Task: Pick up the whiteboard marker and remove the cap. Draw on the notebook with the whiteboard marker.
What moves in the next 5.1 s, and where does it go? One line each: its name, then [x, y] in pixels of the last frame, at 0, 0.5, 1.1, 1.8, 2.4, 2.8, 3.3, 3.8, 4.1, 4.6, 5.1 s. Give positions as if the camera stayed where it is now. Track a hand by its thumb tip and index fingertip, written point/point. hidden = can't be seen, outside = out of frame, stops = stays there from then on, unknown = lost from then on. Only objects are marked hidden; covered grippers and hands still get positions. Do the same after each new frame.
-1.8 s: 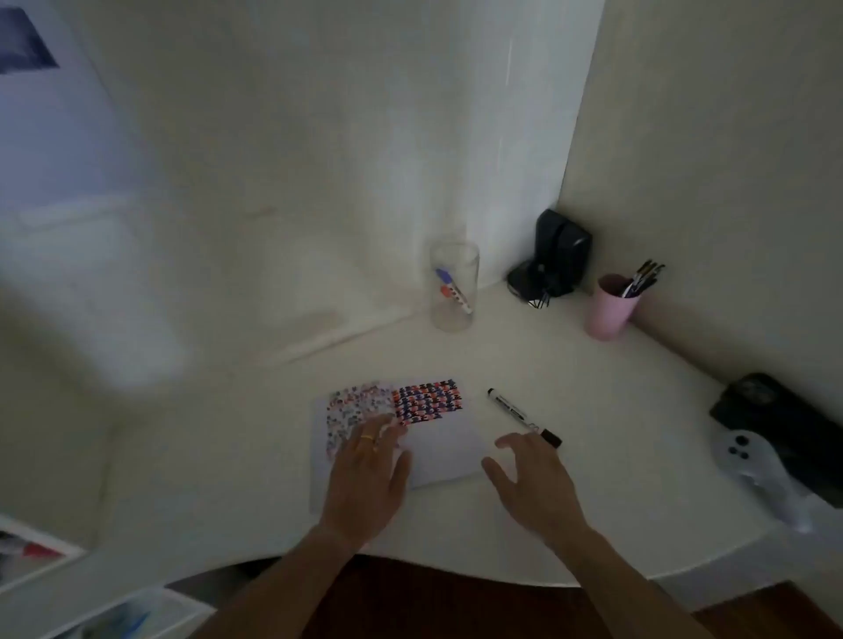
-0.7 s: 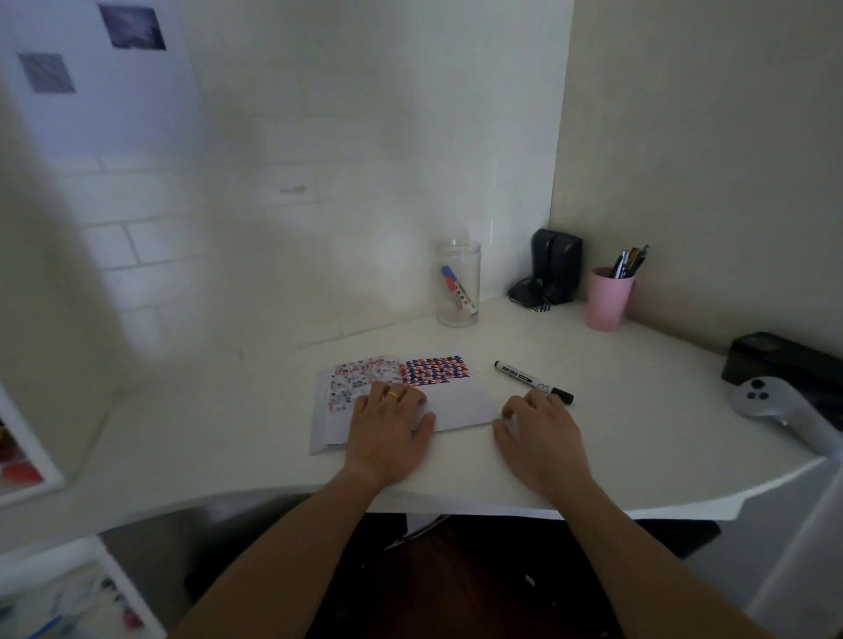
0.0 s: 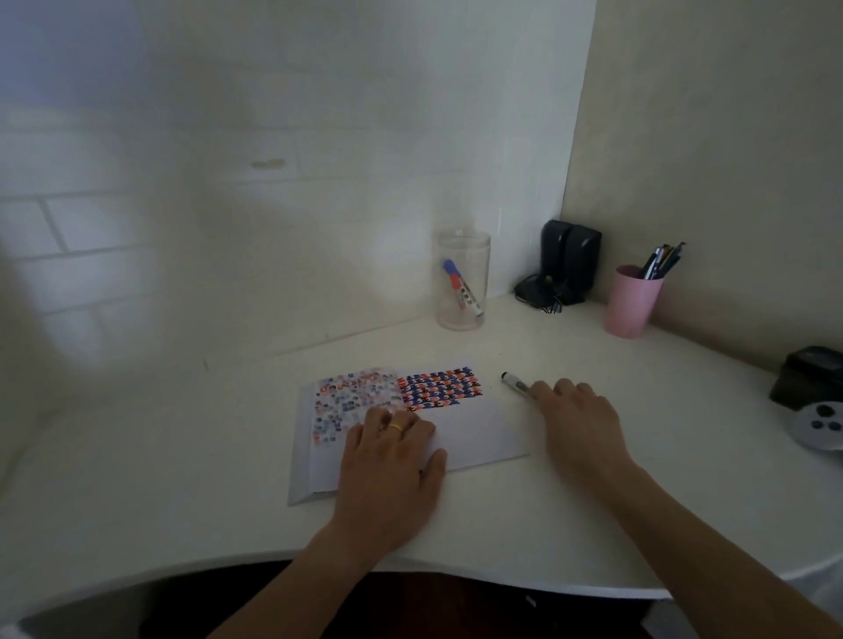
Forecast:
black whiteboard marker: [526, 390] [465, 342] [489, 347] [485, 350] [514, 351] [514, 371] stops
black marker cap: [525, 400] [459, 379] [445, 363] [429, 370] [416, 375] [417, 385] stops
left hand: [440, 450]/[429, 437] [419, 356]/[416, 366] [445, 364]/[445, 341] [452, 356]/[444, 389] [427, 376]/[432, 373] [426, 384]/[435, 378] stops
right hand: [560, 408]/[535, 381] [457, 360]/[453, 348] [472, 351]/[471, 349] [460, 342]/[461, 365] [482, 351]/[475, 350] [470, 381]/[471, 381] [468, 386]/[469, 387] stops

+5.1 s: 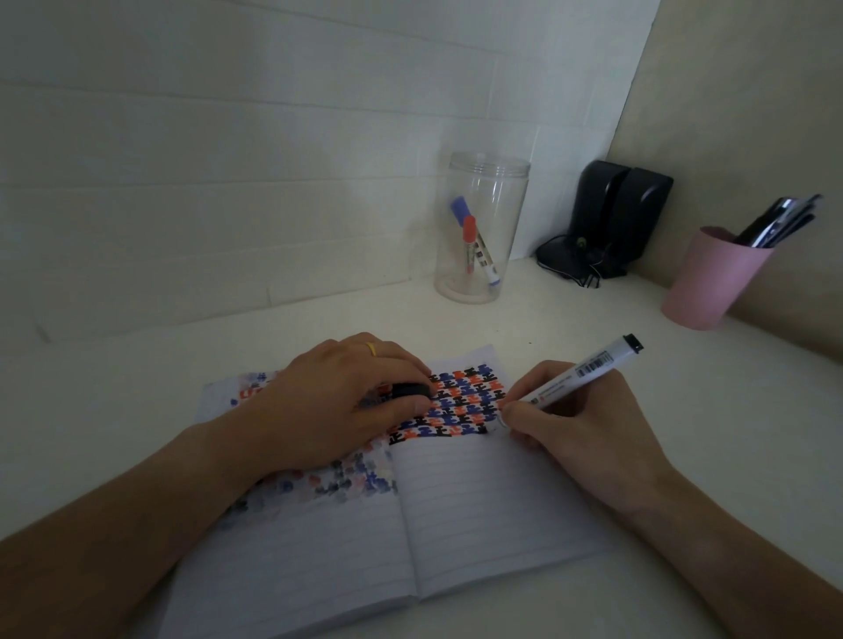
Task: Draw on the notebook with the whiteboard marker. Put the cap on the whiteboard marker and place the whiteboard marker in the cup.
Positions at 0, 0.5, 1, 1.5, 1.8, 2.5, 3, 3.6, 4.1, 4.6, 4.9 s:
black whiteboard marker: [566, 382] [590, 361] [548, 364] [537, 349] [526, 359] [507, 371] [507, 385] [501, 400] [550, 75] [498, 217] [495, 235]
black marker cap: [411, 391] [410, 391] [414, 344] [417, 358] [420, 362] [435, 364] [430, 382] [501, 326] [620, 24] [543, 146] [511, 196]
left hand: [429, 396]/[441, 385] [428, 396]/[439, 385] [404, 332]/[398, 363] [428, 370]/[410, 358] [435, 372]/[413, 358] [431, 354]/[425, 369] [428, 344]/[425, 367] [419, 346]/[424, 346] [413, 350]/[413, 345] stops
right hand: [502, 409]/[507, 412] [519, 371]/[519, 371] [533, 354]/[527, 357] [556, 355]/[532, 338] [545, 360]/[520, 348] [532, 379]/[505, 361] [516, 390]/[499, 369] [503, 404]/[498, 318] [571, 72]/[625, 19] [517, 148]/[504, 150] [518, 132]/[508, 132]

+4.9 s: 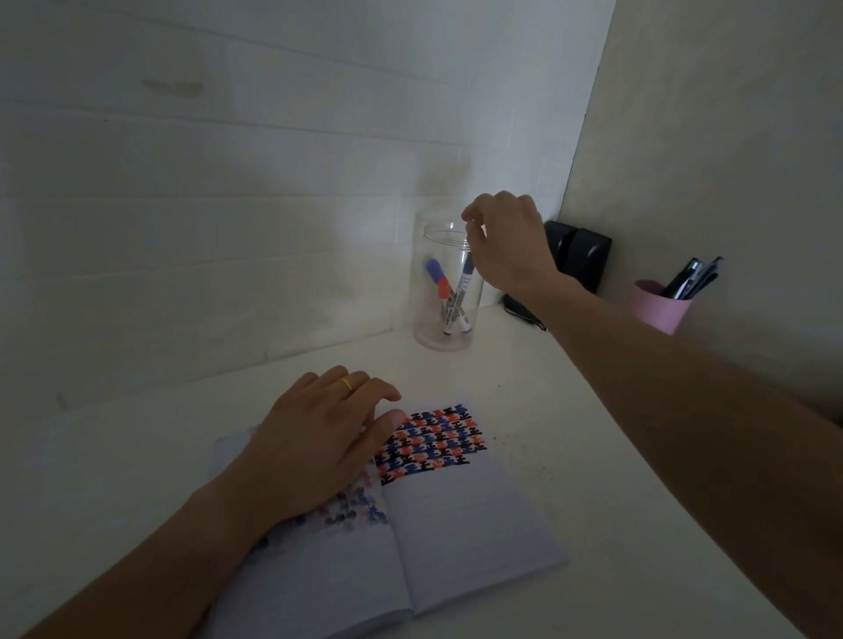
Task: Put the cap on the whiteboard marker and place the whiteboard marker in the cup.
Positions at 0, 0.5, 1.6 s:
left hand: [398, 408]/[398, 400] [384, 429]/[399, 416] [387, 442]/[399, 425]
right hand: [478, 217]/[471, 214] [477, 429]/[466, 408] [498, 399]/[489, 388]

